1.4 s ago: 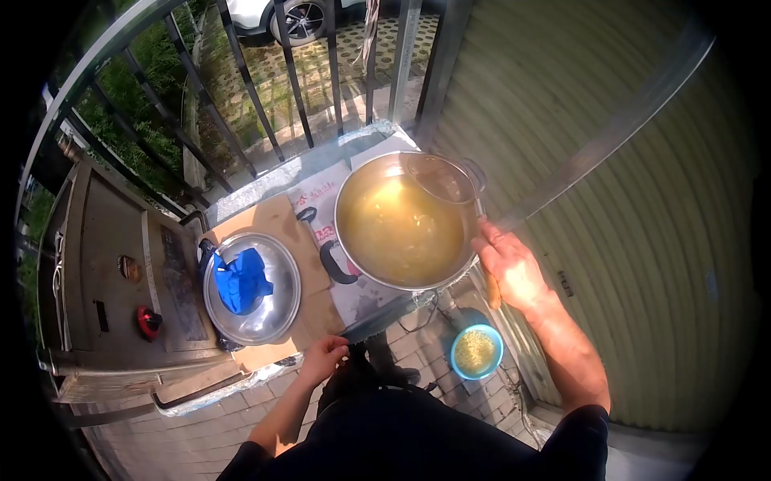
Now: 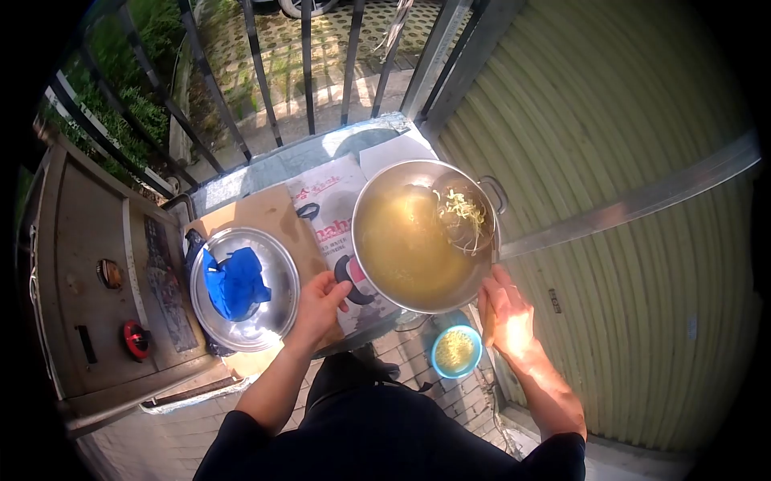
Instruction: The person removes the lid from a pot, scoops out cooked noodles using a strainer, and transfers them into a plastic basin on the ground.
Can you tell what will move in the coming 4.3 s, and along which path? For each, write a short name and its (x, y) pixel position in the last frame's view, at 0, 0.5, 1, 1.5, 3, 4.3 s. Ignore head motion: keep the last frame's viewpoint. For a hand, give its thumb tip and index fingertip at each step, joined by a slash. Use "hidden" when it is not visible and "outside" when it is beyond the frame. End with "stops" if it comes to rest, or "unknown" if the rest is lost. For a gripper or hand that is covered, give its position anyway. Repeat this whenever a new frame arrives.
wire mesh strainer with wooden handle: (464, 216) (396, 236) (458, 220) (408, 218) (434, 217) (448, 244)
right hand: (484, 293)/(488, 282) (471, 293)/(473, 281) (509, 292)/(510, 277) (460, 280)/(465, 271) (522, 277)/(523, 264) (542, 307)/(538, 297)

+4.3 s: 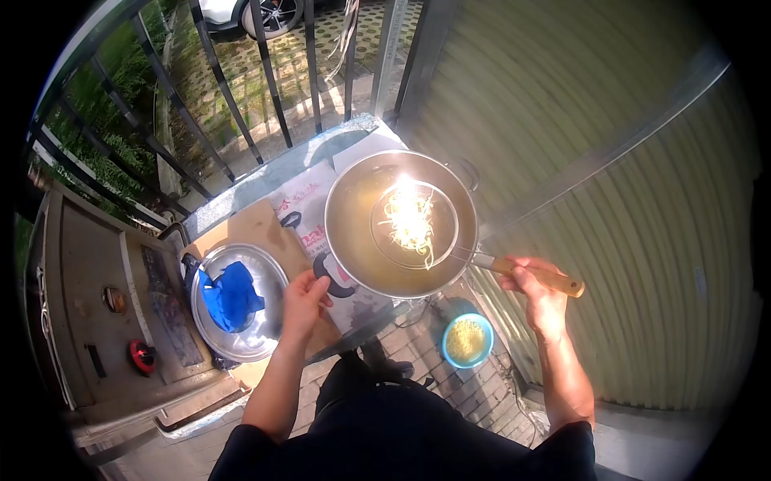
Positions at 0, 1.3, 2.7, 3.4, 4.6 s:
wire mesh strainer with wooden handle: (414, 225) (514, 354) (495, 254) (397, 200) (373, 239)
left hand: (328, 278)/(328, 272) (309, 272)/(310, 275) (328, 278)/(328, 282) (326, 278)/(327, 276) (326, 278)/(327, 274)
right hand: (521, 273)/(517, 264) (518, 374)/(518, 375) (576, 355)/(579, 350) (423, 255)/(427, 246) (450, 283)/(452, 270)

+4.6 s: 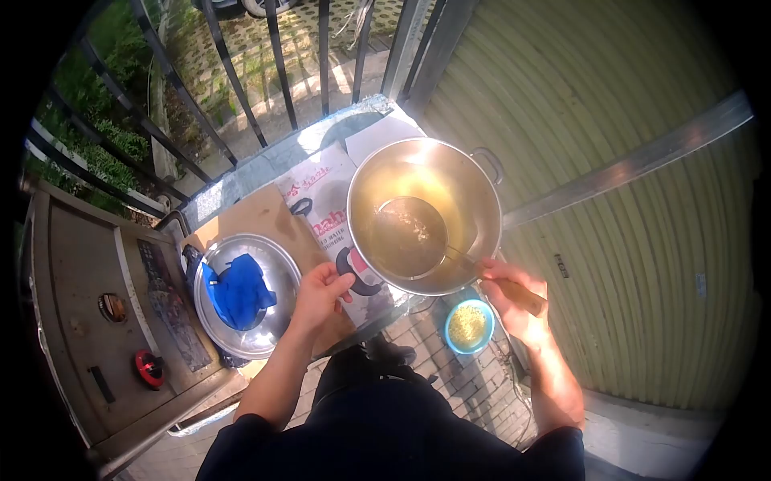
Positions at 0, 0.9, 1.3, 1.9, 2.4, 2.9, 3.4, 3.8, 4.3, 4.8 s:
wire mesh strainer with wooden handle: (408, 238) (440, 227) (400, 226) (480, 215) (519, 259) (572, 305) (603, 331) (616, 357) (593, 367) (591, 367)
left hand: (352, 277)/(351, 272) (351, 277)/(350, 273) (352, 277)/(351, 271) (351, 276)/(343, 266) (478, 267)/(475, 260) (513, 290)/(514, 287) (554, 318)/(554, 315) (556, 363)/(556, 358) (444, 390)/(435, 382) (459, 374)/(452, 368)
right hand: (488, 286)/(491, 273) (508, 267)/(501, 254) (502, 258)/(500, 249) (551, 296)/(553, 287) (554, 351)/(562, 346) (570, 383)/(580, 379) (584, 397)/(594, 396) (592, 411)/(601, 412) (580, 399)/(585, 396) (580, 397)/(583, 395)

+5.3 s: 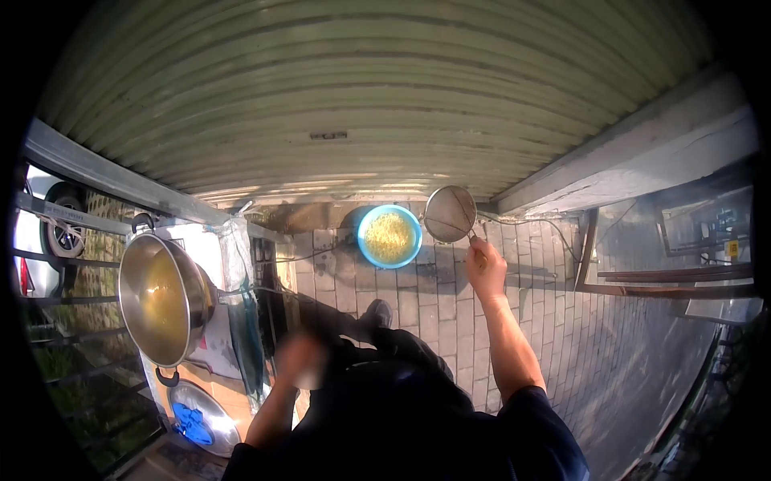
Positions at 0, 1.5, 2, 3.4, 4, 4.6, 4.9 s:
wire mesh strainer with wooden handle: (451, 214) (352, 325) outside outside (131, 409) (125, 345) (148, 356)
left hand: (322, 348)/(314, 348) (362, 449)/(363, 450) outside (444, 479)/(447, 479) (390, 458)/(392, 458) (372, 447)/(377, 447) (372, 441)/(375, 440)
right hand: (474, 248)/(476, 245) (378, 320)/(378, 314) outside outside (157, 408)/(148, 405) (146, 333)/(139, 326) (147, 313)/(150, 307)

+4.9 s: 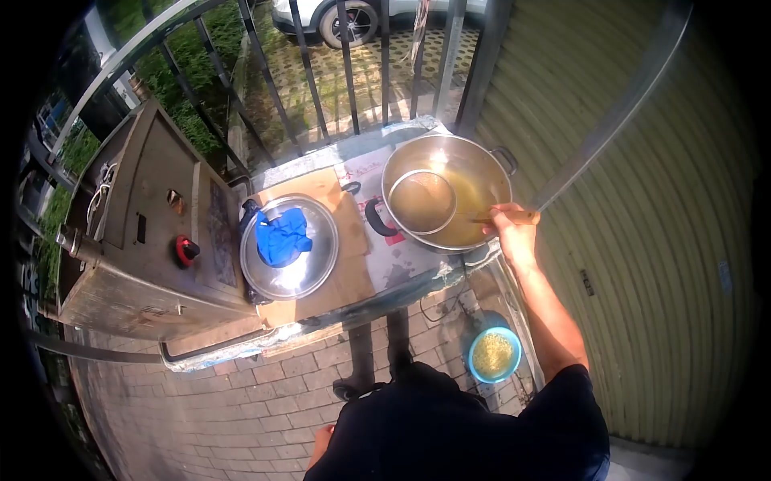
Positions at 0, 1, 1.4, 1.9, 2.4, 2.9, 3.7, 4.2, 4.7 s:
wire mesh strainer with wooden handle: (423, 202) (438, 212) (439, 179) (472, 186) (421, 193) (476, 185) (422, 182) (461, 170) (421, 184)
right hand: (496, 211)/(494, 209) (508, 217)/(506, 213) (532, 186)/(527, 185) (514, 205)/(505, 194) (500, 188)/(497, 188) (521, 165)/(528, 173) (484, 166)/(485, 171) (519, 180)/(519, 177) (481, 190)/(482, 185)

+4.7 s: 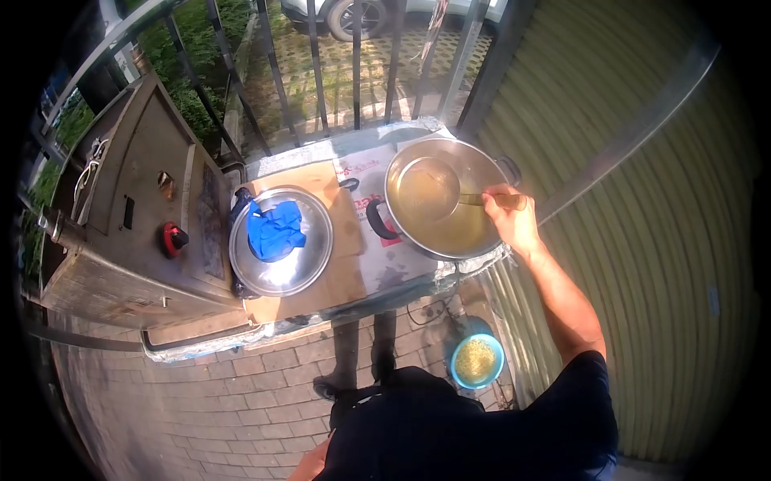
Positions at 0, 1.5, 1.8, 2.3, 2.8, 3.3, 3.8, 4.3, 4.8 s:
wire mesh strainer with wooden handle: (429, 189) (455, 186) (481, 189) (424, 207) (485, 225) (456, 196) (433, 174) (427, 176) (168, 423)
left hand: (342, 453)/(333, 424) (341, 454)/(334, 424) (343, 453)/(336, 423) (345, 454)/(337, 422) (345, 454)/(339, 422) (344, 460)/(338, 427) (344, 458)/(340, 424) (343, 478)/(342, 444) outside
right hand: (489, 201)/(491, 196) (544, 197)/(539, 195) (520, 218)/(514, 207) (502, 201)/(501, 202) (536, 165)/(543, 182) (499, 168)/(504, 181) (518, 197)/(516, 197) (526, 220)/(528, 217) (241, 451)/(231, 443)

